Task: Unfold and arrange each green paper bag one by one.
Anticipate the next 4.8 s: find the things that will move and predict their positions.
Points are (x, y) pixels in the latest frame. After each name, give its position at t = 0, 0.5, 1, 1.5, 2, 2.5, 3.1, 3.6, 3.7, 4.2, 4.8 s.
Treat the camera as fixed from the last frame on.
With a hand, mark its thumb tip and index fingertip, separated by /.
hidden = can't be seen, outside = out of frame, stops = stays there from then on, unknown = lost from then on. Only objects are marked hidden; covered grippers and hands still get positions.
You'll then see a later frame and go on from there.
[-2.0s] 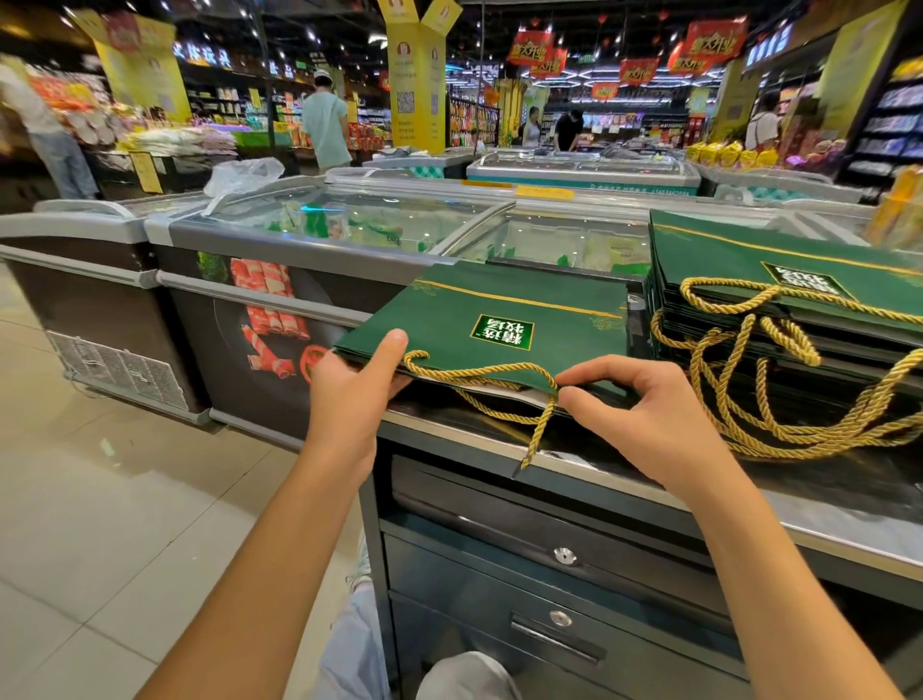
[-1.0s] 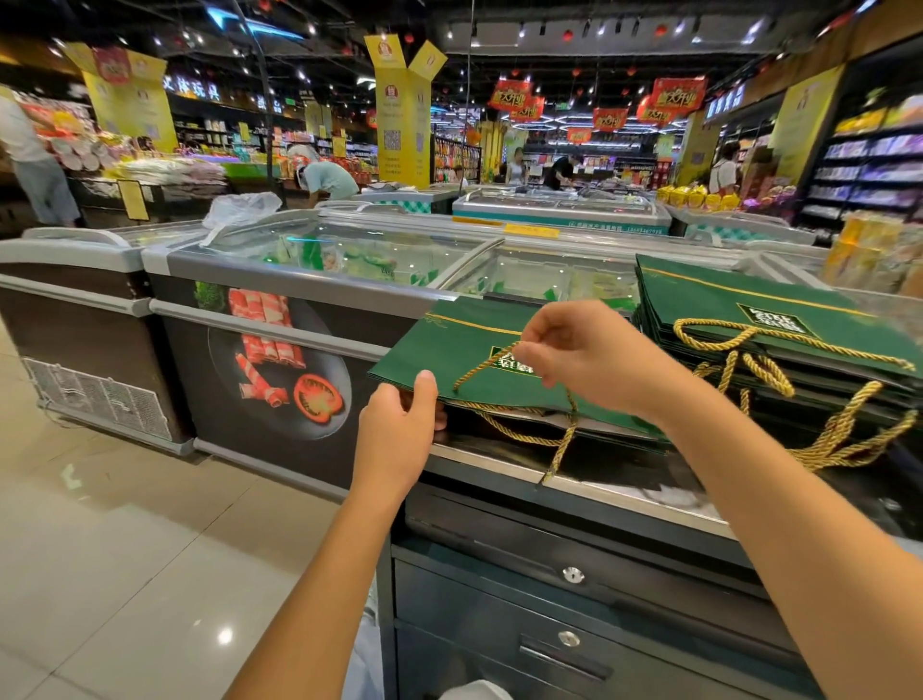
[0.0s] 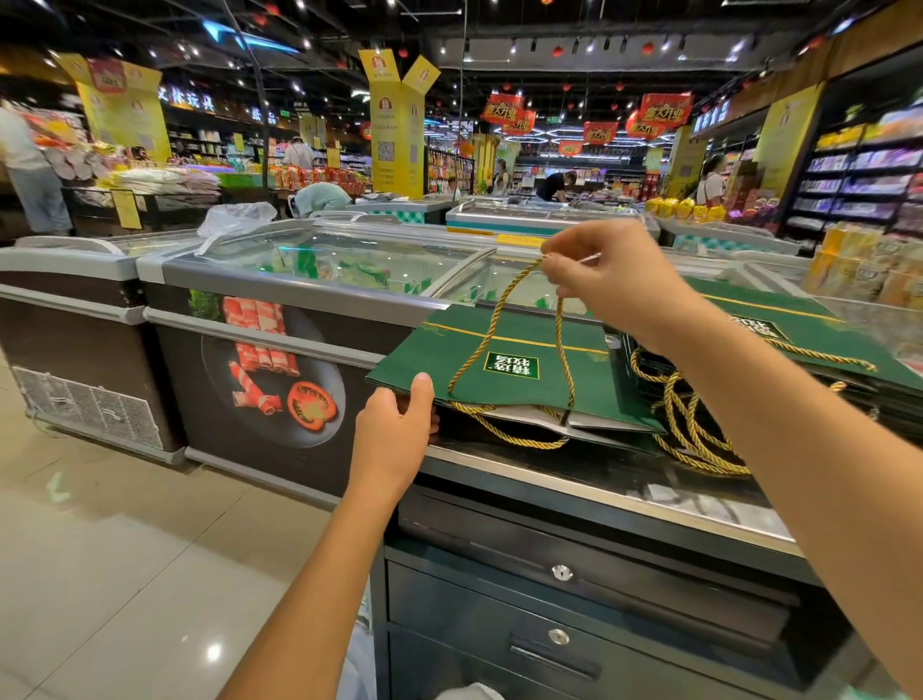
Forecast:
green paper bag with gold rope handles: (512, 362) (509, 362) (516, 227) (499, 267) (447, 372) (459, 388) (472, 383) (463, 382) (465, 380) (461, 384) (459, 373)
left hand: (420, 371)/(421, 405) (419, 366)/(425, 402) (455, 357)/(449, 367) (429, 374)/(417, 338) (355, 385)/(371, 358) (364, 385)/(355, 364) (497, 399)/(504, 404) (500, 309)/(511, 311) (496, 276)/(507, 278) (469, 309)/(468, 288) (360, 384)/(359, 368)
right hand: (544, 262)/(541, 250) (473, 412)/(462, 352) (562, 254)/(544, 224) (559, 273)/(553, 275) (545, 374)/(538, 394) (547, 396)/(526, 383) (552, 398)/(529, 387) (554, 396)/(530, 386) (554, 395)/(529, 385) (552, 398)/(528, 388) (501, 394)/(497, 359)

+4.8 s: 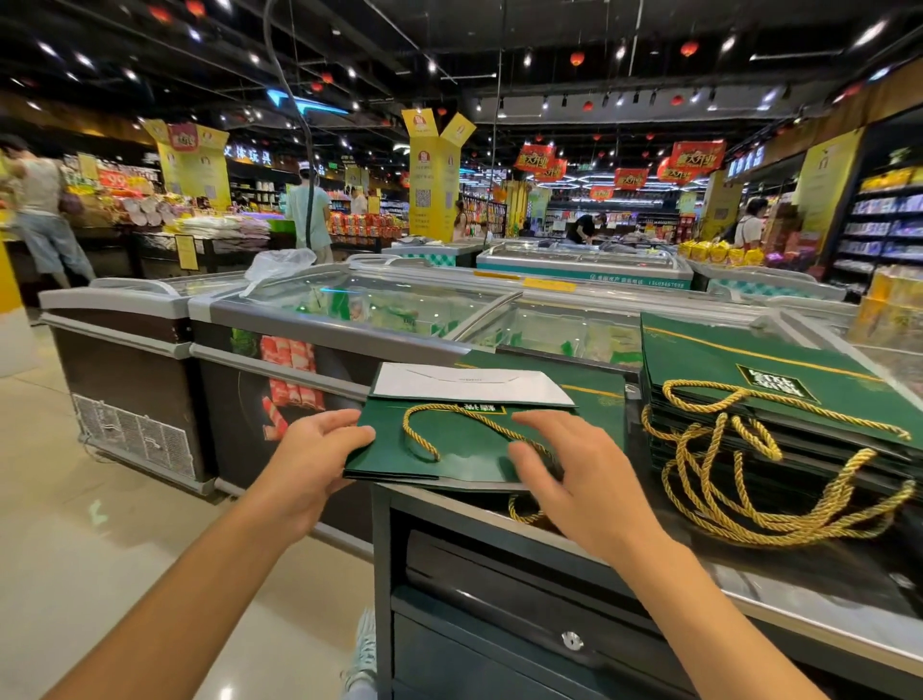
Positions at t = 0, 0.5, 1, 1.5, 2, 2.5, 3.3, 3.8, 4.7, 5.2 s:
green paper bag with gold rope handles: (464, 423) (451, 318) (569, 287) (672, 273) (821, 329) (805, 363) (760, 395) (773, 377) stops
green paper bag with gold rope handles: (594, 407) (594, 407) (594, 407) (594, 407) (594, 407) (594, 407) (594, 407) (594, 407) (521, 400) (510, 409)
left hand: (370, 430)/(371, 413) (387, 327)/(402, 314) (498, 398)/(462, 383) (550, 337)/(552, 302) (706, 330)/(663, 299) (703, 315)/(672, 316) (721, 400)/(709, 369) (701, 347)/(698, 359) (412, 429)/(424, 401) (391, 451)/(400, 419)
right hand: (504, 446)/(503, 410) (467, 343)/(441, 287) (689, 229)/(698, 188) (805, 282)/(841, 268) outside (921, 378)/outside (776, 409)/(787, 381) (792, 393)/(800, 392) (568, 463)/(570, 430) (586, 497)/(580, 460)

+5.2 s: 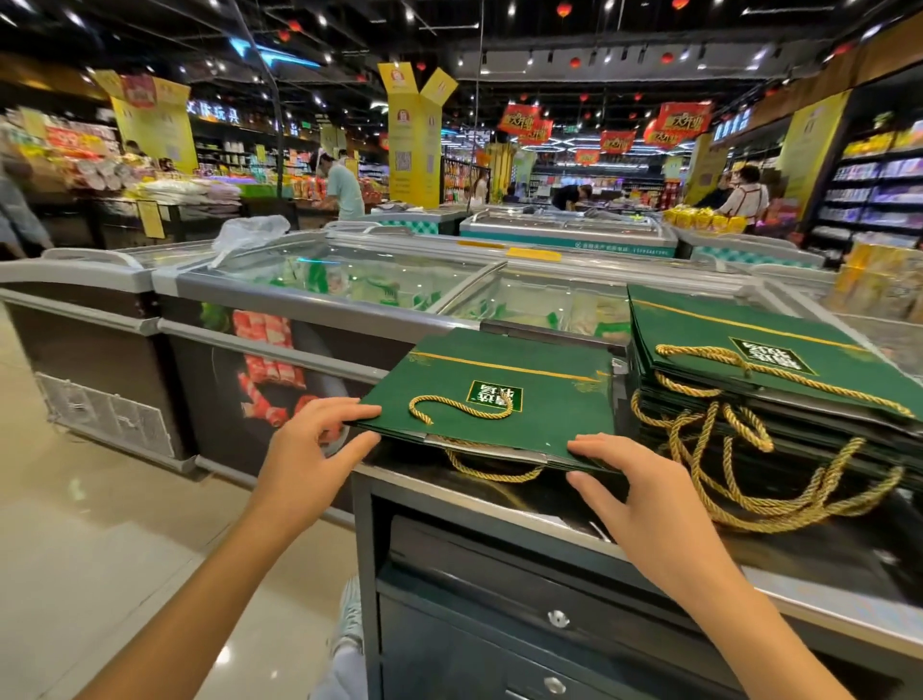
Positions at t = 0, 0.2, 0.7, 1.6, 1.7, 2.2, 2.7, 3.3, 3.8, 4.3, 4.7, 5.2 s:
green paper bag with gold rope handles: (495, 394) (484, 412) (481, 412) (484, 415) (485, 417) (484, 422) (483, 419) (487, 419) (486, 418) (484, 412) stops
left hand: (369, 442)/(378, 409) (357, 473)/(363, 438) (516, 482)/(508, 447) (533, 494)/(522, 469) (533, 493)/(521, 469) (526, 467)/(525, 467) (523, 494)/(511, 486) (515, 516)/(509, 516) (452, 475)/(439, 460) (386, 435)/(351, 420) (401, 432)/(410, 454) (403, 445)/(410, 455)
right hand: (573, 487)/(567, 448) (567, 510)/(561, 476) (520, 411)/(478, 397) (542, 473)/(544, 469) (542, 474)/(542, 471) (554, 482)/(536, 477) (545, 477)/(532, 471) (549, 478)/(542, 468) (547, 490)/(545, 484) (547, 488)/(546, 490) (542, 474)/(545, 483) (482, 433)/(469, 427)

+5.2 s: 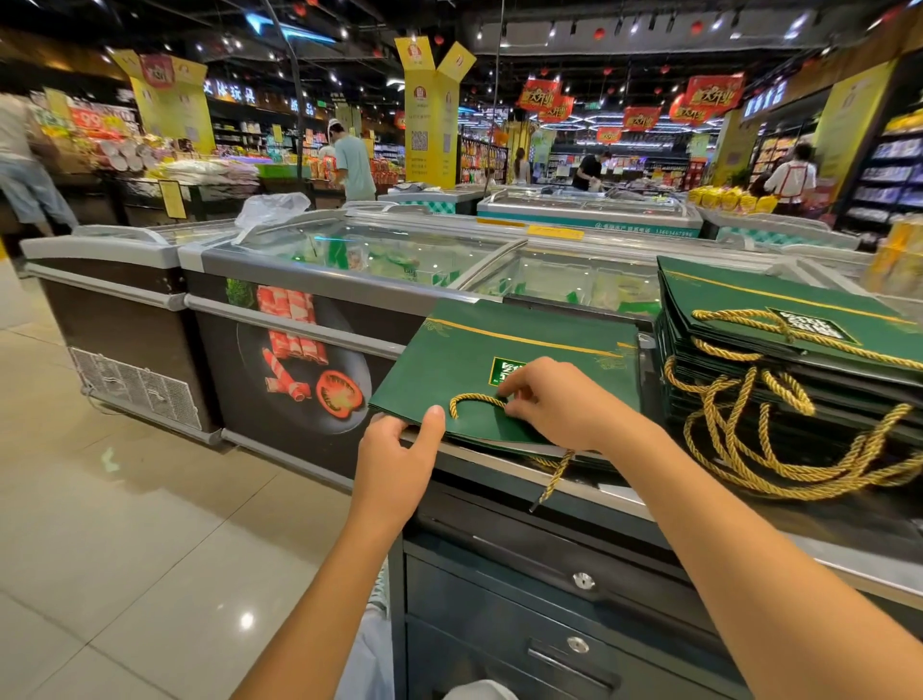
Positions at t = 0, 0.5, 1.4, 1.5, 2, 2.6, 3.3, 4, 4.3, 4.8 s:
green paper bag with gold rope handles: (516, 372) (519, 378) (516, 376) (515, 376) (514, 377) (509, 257) (497, 291) (479, 382) stops
left hand: (435, 406)/(441, 417) (433, 407)/(438, 419) (435, 405)/(439, 419) (434, 405)/(439, 419) (435, 403)/(443, 416) (456, 355)/(467, 354) (401, 368)/(392, 329) (393, 392)/(388, 386) (460, 381)/(453, 364) (516, 385)/(517, 390)
right hand: (512, 396)/(498, 392) (512, 379)/(521, 389) (559, 249)/(559, 264) (562, 260)/(558, 270) (481, 444)/(484, 375) (572, 276)/(550, 236) (558, 338)/(550, 355) (568, 399)/(549, 388) (564, 403)/(541, 391) (567, 403)/(544, 394)

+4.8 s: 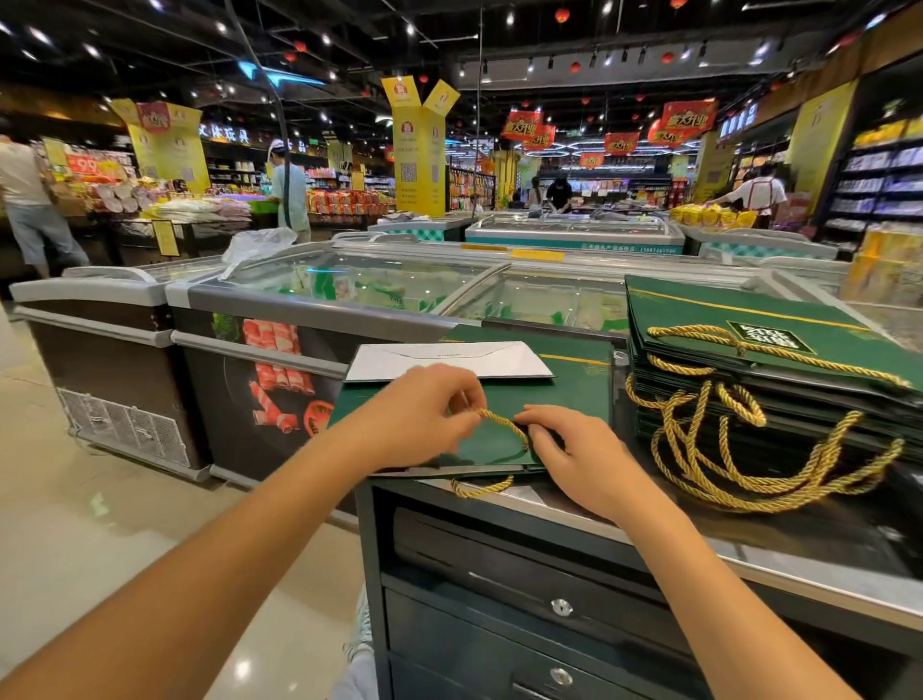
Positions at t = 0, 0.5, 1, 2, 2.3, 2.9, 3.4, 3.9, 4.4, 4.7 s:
green paper bag with gold rope handles: (447, 404) (440, 405) (436, 411) (427, 368) (416, 277) (510, 280) (599, 237) (784, 277) (784, 317) (771, 319)
left hand: (479, 408)/(481, 413) (470, 300)/(473, 300) (441, 322)/(432, 308) (349, 356)/(354, 350) (362, 332)/(375, 321) (446, 417)/(415, 385) (482, 304)/(456, 267) (668, 287)/(633, 251) (686, 294)/(658, 269) (751, 279)/(730, 242)
right hand: (535, 424)/(513, 416) (535, 423)/(513, 417) (533, 427)/(511, 425) (386, 418)/(381, 336) (445, 314)/(412, 244) (600, 218)/(619, 174) (735, 242)/(768, 200) outside outside (816, 301)/(823, 286)

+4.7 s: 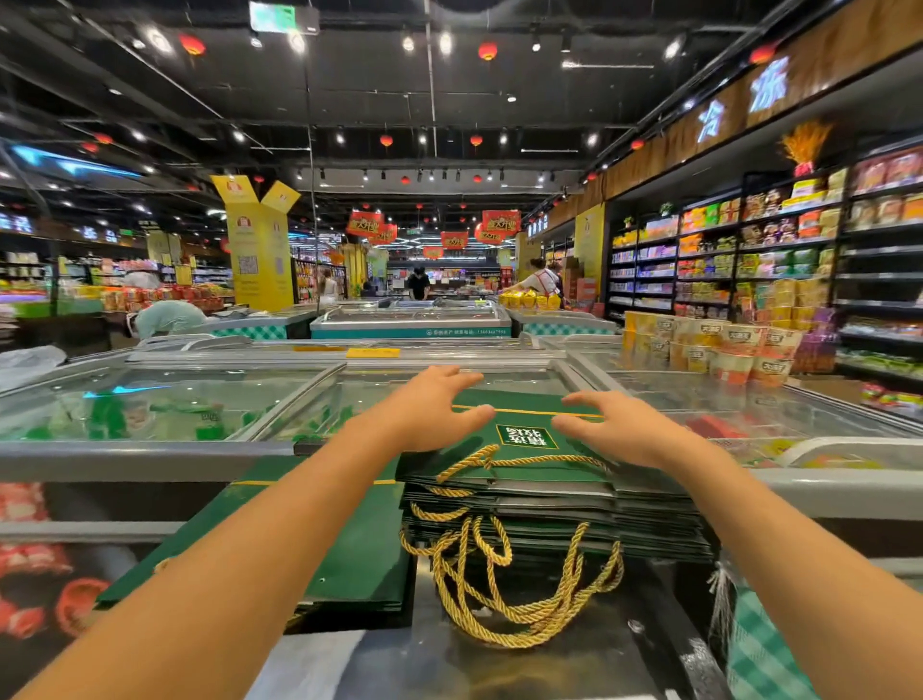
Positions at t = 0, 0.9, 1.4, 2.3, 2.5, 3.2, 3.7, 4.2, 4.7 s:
green paper bag with gold rope handles: (525, 434) (520, 462) (528, 438) stops
green paper bag with gold rope handles: (288, 527) (288, 527) (288, 527) (259, 538) (244, 553) (219, 604) (229, 602) (235, 606) (236, 621)
left hand: (496, 407)/(484, 369) (501, 471)/(494, 441) (297, 478)/(304, 480) (131, 577)/(124, 571) (101, 600)/(92, 591) (158, 643)/(170, 604) (213, 656)/(227, 622) (216, 661)/(238, 620) (315, 695)/(300, 663)
right hand: (548, 418)/(559, 398) (534, 469)/(543, 439) (359, 442)/(362, 441) (309, 590)/(339, 554) (307, 613)/(336, 568) (275, 603)/(254, 585) (277, 576)/(264, 580) (331, 623)/(325, 614) (332, 639)/(333, 633)

